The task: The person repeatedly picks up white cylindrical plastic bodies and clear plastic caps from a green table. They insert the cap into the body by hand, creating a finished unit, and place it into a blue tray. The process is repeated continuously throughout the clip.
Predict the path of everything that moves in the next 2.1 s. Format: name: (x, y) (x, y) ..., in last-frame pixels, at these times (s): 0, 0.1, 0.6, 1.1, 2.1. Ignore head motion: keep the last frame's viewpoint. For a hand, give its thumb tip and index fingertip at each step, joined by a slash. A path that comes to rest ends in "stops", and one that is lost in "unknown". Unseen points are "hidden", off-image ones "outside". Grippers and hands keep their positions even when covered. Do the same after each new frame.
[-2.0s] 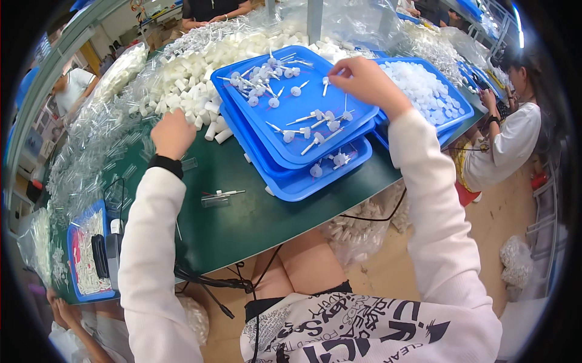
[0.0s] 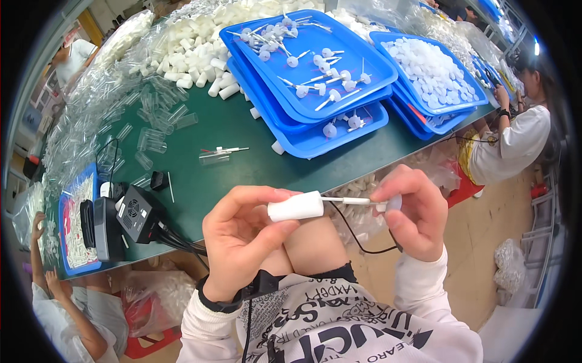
white cylindrical plastic body: (296, 207) (300, 207) (322, 221) (316, 213) (334, 209)
white stem with translucent round head: (371, 202) (371, 211) (349, 215) (337, 208) (359, 204)
clear plastic cap: hidden hidden (279, 235) (276, 226) (298, 222)
left hand: (291, 226)/(282, 194) (293, 226)/(287, 197) (313, 231)/(314, 213) (307, 226)/(305, 206) (307, 233)/(308, 206)
right hand: (385, 214)/(376, 195) (384, 222)/(378, 207) (347, 222)/(350, 205) (337, 217)/(333, 193) (345, 212)/(342, 195)

